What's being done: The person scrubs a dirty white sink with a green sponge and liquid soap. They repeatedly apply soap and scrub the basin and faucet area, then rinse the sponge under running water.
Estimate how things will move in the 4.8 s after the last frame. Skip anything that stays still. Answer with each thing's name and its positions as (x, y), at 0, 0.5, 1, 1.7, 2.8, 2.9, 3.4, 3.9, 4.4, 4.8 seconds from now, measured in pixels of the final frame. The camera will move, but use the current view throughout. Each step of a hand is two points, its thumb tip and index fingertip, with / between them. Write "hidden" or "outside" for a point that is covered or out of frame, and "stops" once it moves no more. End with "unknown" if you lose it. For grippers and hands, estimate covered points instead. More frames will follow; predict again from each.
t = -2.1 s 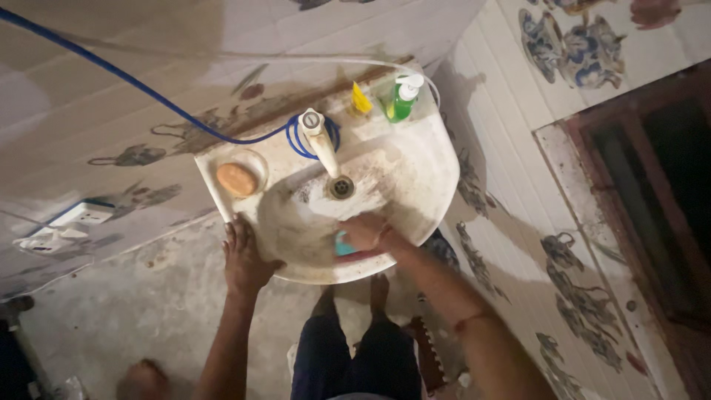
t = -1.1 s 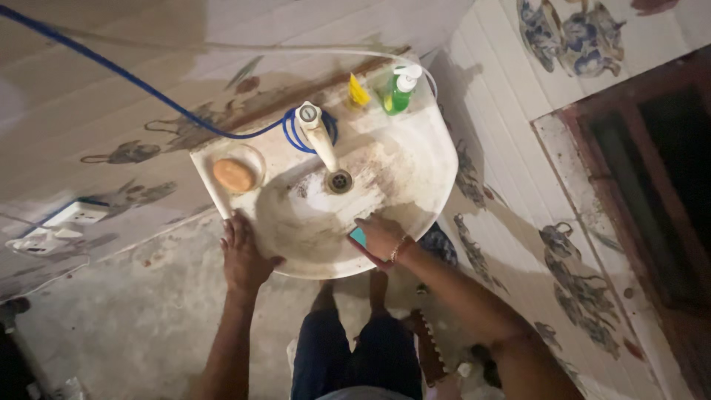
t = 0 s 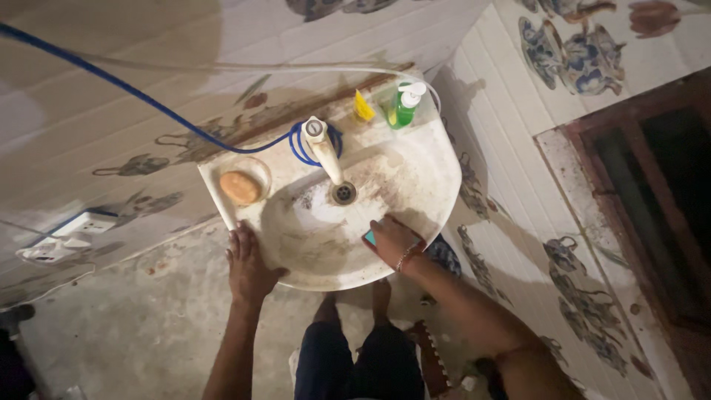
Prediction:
teal scrub sponge with handle and maroon pad: (391, 240) (400, 230) (396, 202) (392, 210) (383, 219) (364, 240) (399, 189) (356, 201) (322, 216) (304, 243)
left hand: (286, 273)/(246, 225) (287, 273)/(247, 225) (289, 274)/(249, 228) (277, 242)/(243, 228) stops
right hand: (370, 241)/(378, 230) (381, 228)/(385, 223) (385, 204)/(379, 188) (381, 216)/(376, 199) (367, 227)/(365, 212) (349, 245)/(346, 229) (388, 192)/(376, 183) (352, 203)/(345, 185) (322, 210)/(322, 189) (304, 237)/(295, 222)

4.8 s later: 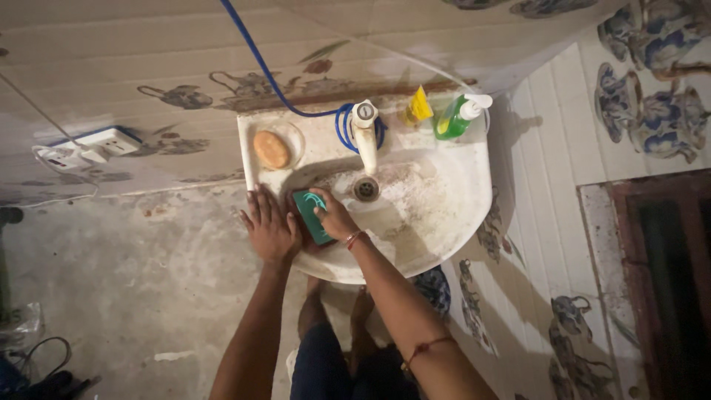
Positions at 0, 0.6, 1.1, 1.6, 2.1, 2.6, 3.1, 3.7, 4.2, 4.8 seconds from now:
teal scrub sponge with handle and maroon pad: (314, 217) (369, 194) (448, 188) (470, 196) (468, 203) (469, 188) (439, 190) (381, 197) (319, 218) (419, 188)
right hand: (317, 212)/(313, 194) (375, 185)/(363, 170) (426, 193)/(423, 191) (464, 200)/(465, 174) (465, 205)/(471, 176) (468, 186)/(470, 164) (427, 198)/(421, 178) (381, 193)/(384, 172) (321, 213)/(316, 195) (404, 193)/(402, 174)

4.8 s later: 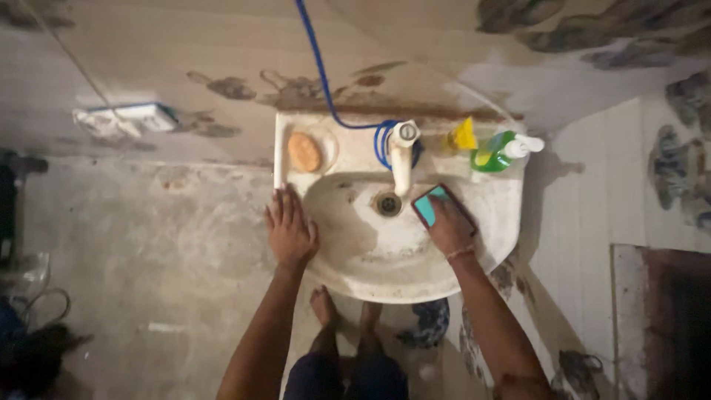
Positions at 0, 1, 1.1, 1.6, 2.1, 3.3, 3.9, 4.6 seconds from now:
teal scrub sponge with handle and maroon pad: (443, 214) (331, 231) (332, 217) (345, 219) (385, 202) (428, 194) (365, 195) (328, 238)
left hand: (311, 217)/(291, 187) (305, 217)/(282, 193) (304, 217)/(281, 192) (304, 218)/(281, 193) (304, 216)/(280, 190) (306, 218)/(284, 192) (308, 217)/(285, 191) (296, 223)/(284, 194)
right hand: (427, 217)/(429, 198) (335, 221)/(332, 204) (337, 208)/(339, 191) (351, 211)/(355, 199) (389, 203)/(408, 195) (426, 194)/(454, 198) (370, 201)/(385, 194) (332, 230)/(329, 210)

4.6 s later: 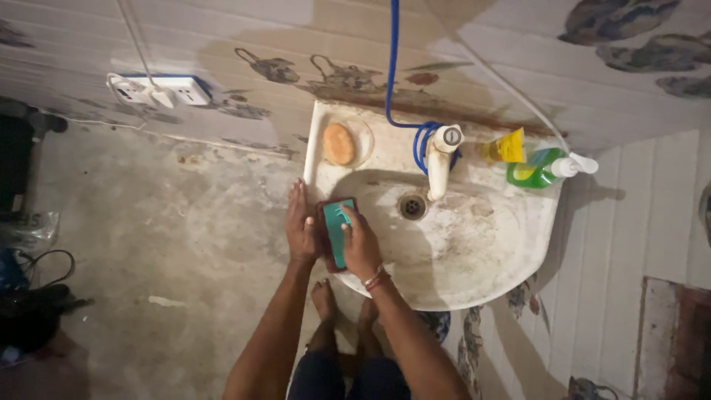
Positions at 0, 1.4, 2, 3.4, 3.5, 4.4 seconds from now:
teal scrub sponge with handle and maroon pad: (340, 233) (455, 225) (410, 214) (490, 233) (484, 232) (465, 234)
right hand: (345, 225)/(343, 205) (445, 218)/(449, 202) (402, 215)/(403, 197) (469, 231)/(469, 210) (462, 232)/(462, 206) (509, 179)/(566, 149)

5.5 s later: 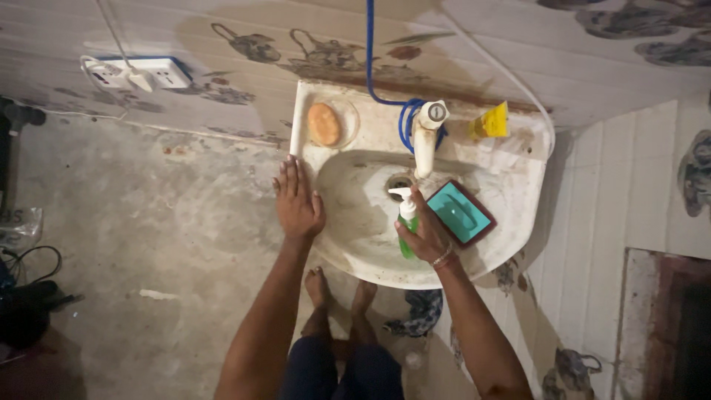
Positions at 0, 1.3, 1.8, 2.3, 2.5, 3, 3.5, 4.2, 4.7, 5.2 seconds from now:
green liquid soap pump bottle: (408, 228) (388, 223) (380, 220) (398, 258) (415, 265) (448, 269) (451, 264) (542, 142) (541, 133) (542, 134)
right hand: (399, 225)/(415, 189) (378, 207)/(382, 173) (369, 203)/(373, 167) (384, 243)/(382, 209) (401, 250)/(399, 217) (435, 249)/(440, 218) (443, 244)/(452, 209) (549, 139)/(586, 120) (530, 130)/(588, 112) (445, 225)/(457, 194)

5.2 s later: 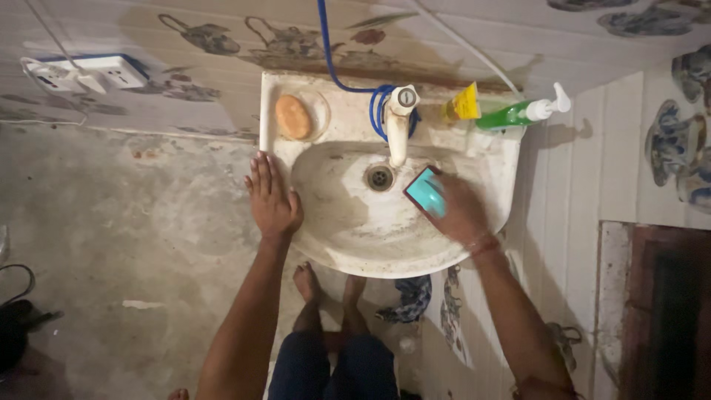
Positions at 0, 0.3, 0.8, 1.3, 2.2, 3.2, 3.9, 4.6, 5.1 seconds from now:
teal scrub sponge with handle and maroon pad: (437, 198) (427, 203) (401, 230) (425, 206) (372, 240) (422, 231) (407, 243) (323, 219) (416, 234)
right hand: (426, 211)/(436, 178) (424, 210)/(416, 186) (397, 225)/(395, 202) (419, 207)/(420, 190) (371, 229)/(362, 214) (404, 240)/(402, 221) (395, 242)/(384, 234) (317, 205)/(314, 194) (398, 231)/(389, 225)

